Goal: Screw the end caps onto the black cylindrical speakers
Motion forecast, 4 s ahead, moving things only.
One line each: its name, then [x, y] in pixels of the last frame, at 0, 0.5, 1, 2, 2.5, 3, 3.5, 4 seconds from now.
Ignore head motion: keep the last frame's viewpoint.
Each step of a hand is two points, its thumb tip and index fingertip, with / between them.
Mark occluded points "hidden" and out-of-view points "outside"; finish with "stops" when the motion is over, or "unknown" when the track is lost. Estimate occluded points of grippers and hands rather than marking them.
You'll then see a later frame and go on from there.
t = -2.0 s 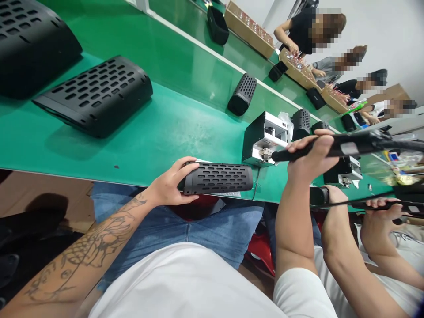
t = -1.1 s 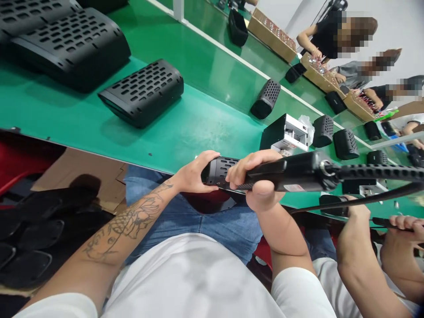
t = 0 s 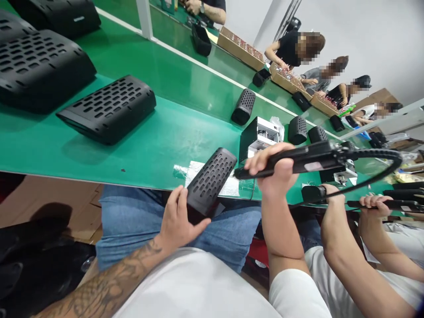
black electric screwdriver: [295, 162] [297, 143] [311, 182] [285, 174] [286, 173] [284, 174] [309, 158] [290, 147]
black perforated speaker housing: [211, 183] [217, 186] [212, 172] stops
left hand: [207, 213]/[187, 187] [215, 207]/[239, 199] [219, 187]/[222, 161] [220, 187]/[222, 162] [221, 187]/[223, 159] [221, 187]/[223, 160] [223, 187]/[225, 157] [194, 186]/[193, 154]
right hand: [279, 157]/[266, 155] [291, 132]/[285, 141] [312, 182]/[292, 175] [268, 176]/[267, 174] [269, 177]/[267, 175] [264, 179]/[265, 178] [302, 147]/[292, 150] [286, 136]/[282, 143]

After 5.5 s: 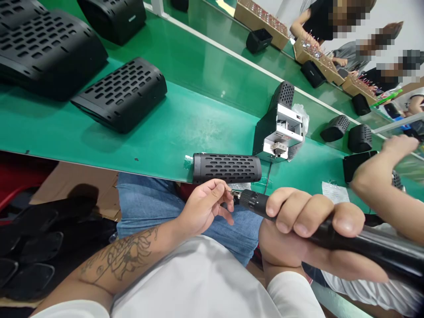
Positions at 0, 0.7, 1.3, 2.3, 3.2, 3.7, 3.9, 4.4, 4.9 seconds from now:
black electric screwdriver: [335, 234] [329, 254] [289, 180] [332, 136] [256, 168] [240, 173] [237, 173] [359, 135] [328, 135]
black perforated speaker housing: [227, 169] [227, 169] [224, 170] [225, 169] [212, 171] [205, 172] [203, 171] [212, 124] [235, 64]
left hand: [229, 184]/[227, 194] [215, 190]/[216, 184] [205, 186]/[205, 150] [203, 184]/[204, 152] [208, 186]/[206, 153] [208, 188]/[206, 152] [208, 188]/[206, 152] [198, 145]/[183, 117] [235, 83]/[217, 70]
right hand: [380, 288]/[341, 234] [311, 289]/[321, 242] [256, 183]/[262, 179] [333, 118]/[322, 130] [214, 186]/[218, 169] [194, 197]/[210, 181] [188, 202]/[209, 180] [351, 118]/[340, 124] [319, 125]/[315, 134]

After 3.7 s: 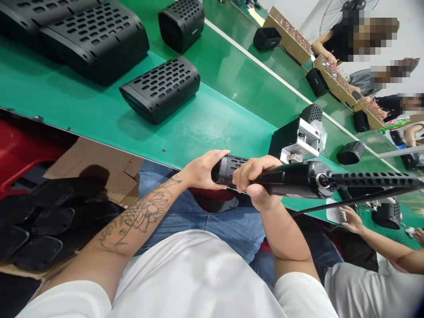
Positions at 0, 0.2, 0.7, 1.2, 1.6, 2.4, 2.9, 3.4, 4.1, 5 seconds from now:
black electric screwdriver: [285, 178] [277, 178] [389, 161] [350, 155] [337, 166] [412, 224] [392, 235] [356, 211] [364, 203] [349, 166]
black perforated speaker housing: [231, 171] [230, 170] [245, 129] [267, 75] [271, 85] stops
black perforated speaker housing: [182, 24] [182, 24] [182, 24] [182, 24] [225, 11] [276, 104] [255, 178] [252, 176] [251, 175] [247, 175]
left hand: [225, 187]/[230, 152] [225, 187]/[229, 153] [221, 145]/[212, 117] [260, 91]/[245, 77] [220, 55]/[201, 26] [217, 124]/[228, 82] [220, 183]/[239, 157] [221, 184]/[240, 158] [221, 183]/[238, 156] [226, 190]/[233, 156]
right hand: [243, 194]/[247, 182] [237, 198]/[243, 180] [385, 145]/[370, 148] [344, 144]/[337, 152] [340, 163]/[333, 166] [402, 226]/[378, 214] [367, 228]/[352, 218] [324, 202]/[322, 204] [350, 198]/[337, 196] [351, 125]/[333, 124]

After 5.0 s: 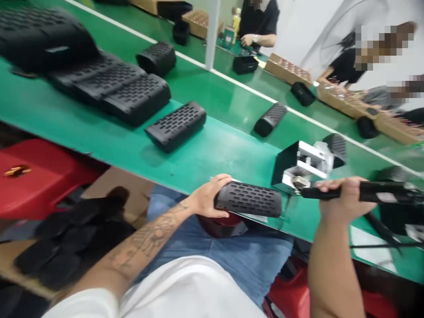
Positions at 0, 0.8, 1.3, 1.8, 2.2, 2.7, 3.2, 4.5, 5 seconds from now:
black electric screwdriver: [358, 192] outside [371, 298] [354, 295] [372, 309] [367, 316] [353, 269] [308, 207] [380, 181]
left hand: [228, 216]/[233, 179] [229, 211]/[231, 186] [239, 225]/[237, 204] [250, 229]/[256, 227] [249, 225]/[249, 225] [253, 234]/[250, 236] [230, 222]/[235, 201] [227, 209]/[233, 178] [229, 208]/[233, 176]
right hand: [346, 145]/[330, 144] [396, 288]/[360, 258] outside/[341, 288] outside/[329, 284] outside/[368, 311] outside [334, 280]/[323, 252] [269, 216]/[277, 209] [385, 165]/[368, 174]

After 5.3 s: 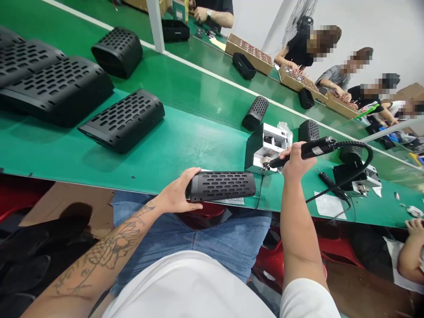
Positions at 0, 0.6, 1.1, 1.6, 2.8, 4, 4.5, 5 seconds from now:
black electric screwdriver: [305, 152] [289, 214] [224, 197] [226, 192] [314, 162] [289, 196] [319, 163] [307, 159]
black perforated speaker housing: [221, 185] [223, 187] [216, 187] [211, 188] [222, 191] [222, 184] stops
left hand: [200, 204]/[200, 170] [204, 204]/[203, 173] [205, 204]/[203, 174] [206, 204]/[203, 174] [215, 205]/[235, 181] [225, 198]/[228, 171] [229, 200]/[231, 169] [198, 201]/[199, 162]
right hand: [298, 141]/[294, 149] [292, 231]/[267, 204] [195, 210]/[210, 194] [189, 212]/[204, 197] [312, 149]/[304, 156] [265, 200]/[269, 195] [315, 150]/[306, 156] [303, 147]/[297, 156]

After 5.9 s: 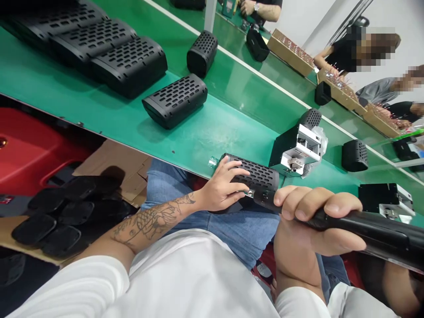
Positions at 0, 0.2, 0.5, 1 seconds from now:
black electric screwdriver: [344, 225] [348, 230] [336, 200] [308, 183]
left hand: [238, 193]/[243, 190] [238, 194]/[243, 195] [235, 189]/[244, 166] [227, 183]/[234, 154]
right hand: [357, 243]/[322, 215] [359, 250]/[324, 222] [319, 199]/[310, 190] [283, 179]/[284, 178]

